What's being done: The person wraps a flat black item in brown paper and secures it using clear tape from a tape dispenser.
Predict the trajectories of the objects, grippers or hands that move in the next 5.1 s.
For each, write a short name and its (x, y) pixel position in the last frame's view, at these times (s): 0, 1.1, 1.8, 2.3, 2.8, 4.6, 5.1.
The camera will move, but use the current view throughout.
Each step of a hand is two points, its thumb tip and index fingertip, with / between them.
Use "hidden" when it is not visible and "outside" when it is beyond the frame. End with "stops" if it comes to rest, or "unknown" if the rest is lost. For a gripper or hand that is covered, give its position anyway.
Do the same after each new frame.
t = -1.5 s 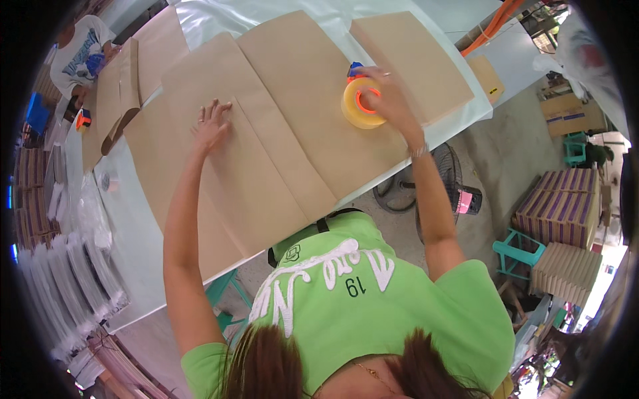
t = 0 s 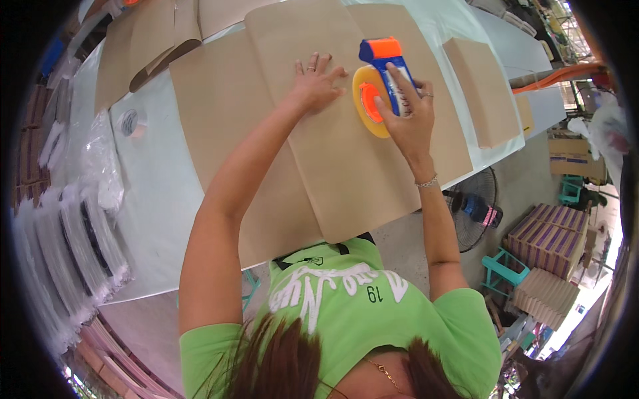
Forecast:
blue and orange tape dispenser: (379, 90) (373, 86) (372, 85) (365, 72) (365, 59) (396, 151) (404, 179)
left hand: (343, 91)/(342, 72) (365, 38)/(363, 53) (364, 45)/(363, 49) (354, 31)/(349, 30) (342, 30)/(342, 26) (364, 79)/(370, 49) (377, 94)/(382, 72)
right hand: (380, 98)/(392, 67) (372, 91)/(378, 58) (365, 88)/(377, 59) (354, 62)/(365, 46) (348, 36)/(350, 33) (381, 127)/(387, 130) (392, 158)/(398, 155)

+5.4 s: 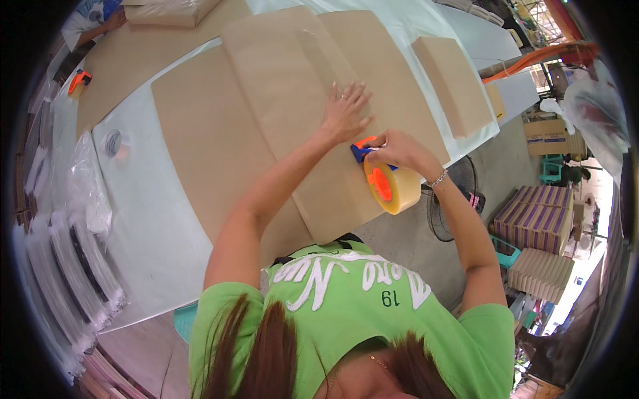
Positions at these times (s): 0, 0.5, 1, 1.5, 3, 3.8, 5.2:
blue and orange tape dispenser: (386, 180) (389, 207) (402, 184) (403, 180) (299, 4) (350, 83) (416, 113)
right hand: (372, 159)/(376, 156) (386, 204)/(385, 183) (380, 172)/(374, 169) (379, 188)/(378, 189) (289, 2)/outside (348, 87)/(356, 63) (437, 107)/(431, 95)

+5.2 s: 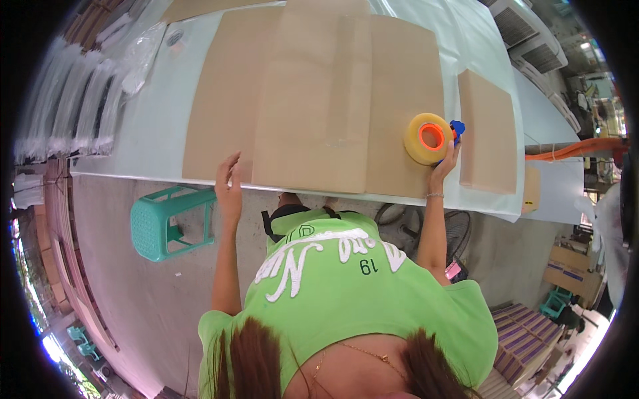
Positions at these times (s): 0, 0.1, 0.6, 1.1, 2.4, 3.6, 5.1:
left hand: (240, 165)/(241, 153) (234, 168)/(235, 157) (310, 111)/(308, 89) (313, 42)/(305, 25) (315, 114)/(314, 89) (254, 155)/(268, 118) (294, 160)/(294, 142)
right hand: (456, 141)/(457, 130) (453, 141)/(458, 135) (341, 134)/(341, 110) (316, 45)/(327, 29) (323, 92)/(327, 71) (384, 162)/(374, 117) (320, 165)/(317, 148)

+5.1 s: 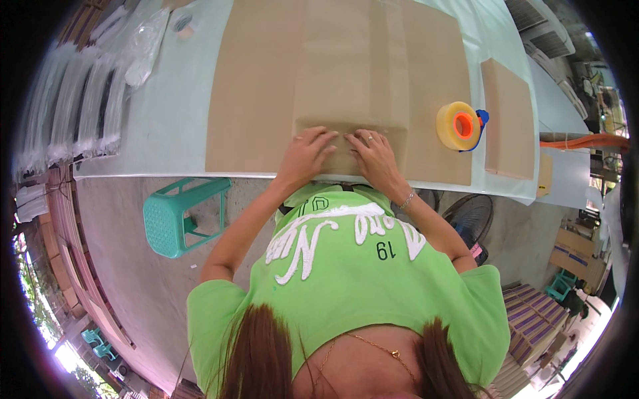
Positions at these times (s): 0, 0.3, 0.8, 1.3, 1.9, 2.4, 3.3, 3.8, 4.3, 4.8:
left hand: (329, 150)/(327, 130) (296, 144)/(289, 128) (262, 119)/(272, 108) (258, 136)/(273, 125) (291, 142)/(310, 101) (291, 134)/(311, 99) (304, 158)/(310, 142) (302, 157)/(313, 141) (298, 161)/(310, 150) (304, 162)/(316, 152)
right hand: (355, 153)/(351, 136) (349, 153)/(343, 135) (428, 120)/(422, 106) (428, 147)/(416, 135) (408, 148)/(396, 108) (397, 138)/(392, 105) (390, 161)/(387, 148) (388, 157)/(373, 146) (390, 164)/(375, 155) (392, 165)/(378, 156)

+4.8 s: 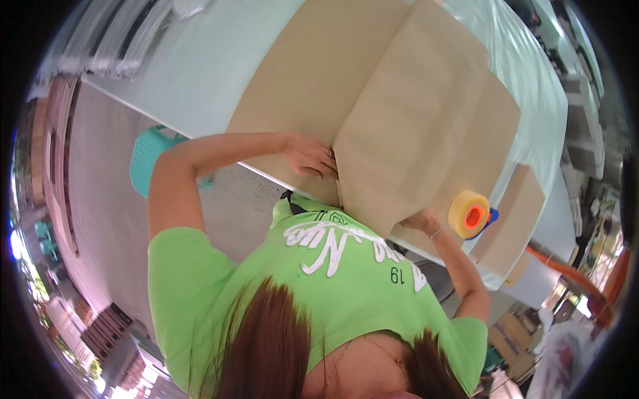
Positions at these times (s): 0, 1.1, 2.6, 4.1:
brown paper-wrapped flat package: (412, 122) (417, 120) (391, 98) (401, 116)
left hand: (320, 181)/(335, 176) (344, 198)/(359, 191) (300, 171)/(315, 167) (319, 214)/(333, 195)
right hand: (394, 213)/(386, 199) (398, 223)/(390, 212) (355, 204)/(350, 184) (339, 221)/(338, 205)

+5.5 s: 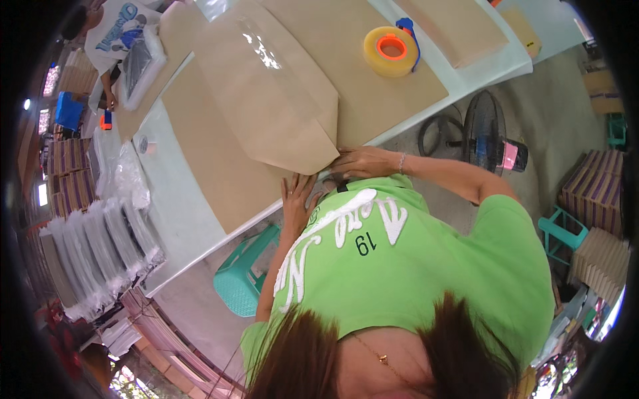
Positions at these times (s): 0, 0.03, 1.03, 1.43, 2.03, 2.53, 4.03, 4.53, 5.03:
left hand: (322, 194)/(311, 175) (319, 194)/(308, 176) (260, 144)/(272, 155) (262, 144)/(275, 150) (293, 146)/(304, 149) (311, 152)/(318, 152) (320, 170)/(326, 179) (273, 153)/(290, 156) (262, 152)/(271, 157)
right hand: (347, 180)/(333, 169) (349, 177)/(336, 166) (330, 85)/(350, 93) (330, 87)/(351, 100) (341, 93)/(347, 103) (343, 118)/(353, 125) (343, 149)/(355, 155) (344, 100)/(347, 113) (343, 90)/(348, 102)

